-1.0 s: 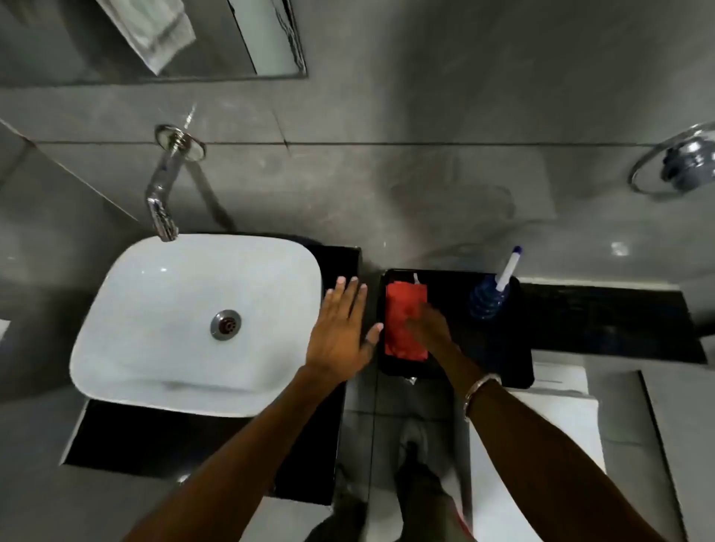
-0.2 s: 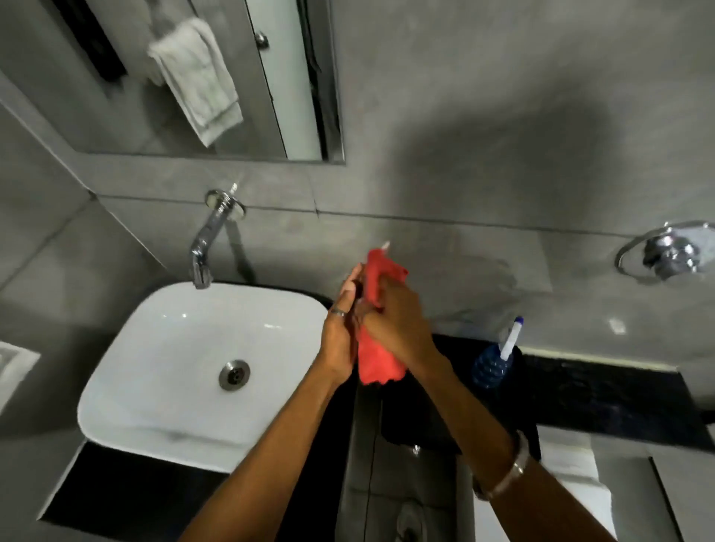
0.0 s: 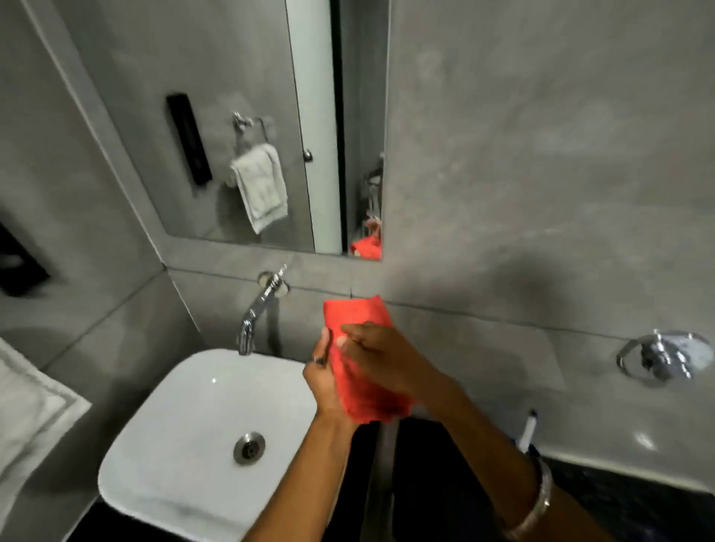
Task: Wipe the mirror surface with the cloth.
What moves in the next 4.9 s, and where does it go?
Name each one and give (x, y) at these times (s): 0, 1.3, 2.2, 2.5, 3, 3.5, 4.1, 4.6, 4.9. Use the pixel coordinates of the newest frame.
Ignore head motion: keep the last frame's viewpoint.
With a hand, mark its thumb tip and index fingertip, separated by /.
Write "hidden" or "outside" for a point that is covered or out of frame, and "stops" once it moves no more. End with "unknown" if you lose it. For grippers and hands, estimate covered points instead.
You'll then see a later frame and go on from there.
red cloth: (364, 360) outside outside outside (359, 210) (357, 182) outside outside outside
left hand: (335, 324)/(375, 307) outside outside outside (388, 225)/(372, 187) (385, 185)/(365, 142) outside outside outside
right hand: (342, 339)/(350, 341) outside outside outside (410, 112)/(427, 57) (414, 111)/(429, 52) outside outside outside

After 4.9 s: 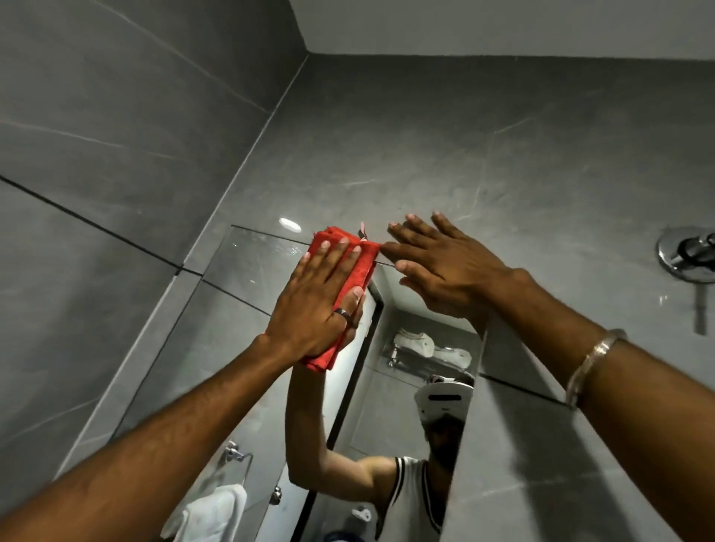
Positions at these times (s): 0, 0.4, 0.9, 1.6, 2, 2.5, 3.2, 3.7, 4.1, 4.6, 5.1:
red cloth: (333, 297) (271, 277) (236, 268) (98, 509) outside outside (386, 508) (272, 328) (412, 320) (429, 504) outside
left hand: (356, 291)/(350, 247) (286, 269)/(285, 231) (249, 254)/(247, 221) (119, 519)/(115, 460) outside outside (425, 533)/(417, 460) (300, 308)/(282, 273) (453, 307)/(434, 258) (489, 521)/(454, 444) outside
right hand: (399, 260)/(384, 236) (341, 234)/(330, 212) (329, 232)/(318, 207) (182, 526)/(175, 469) outside outside (474, 511)/(482, 430) (432, 356)/(428, 309) (492, 322)/(497, 279) (507, 522)/(517, 453) outside

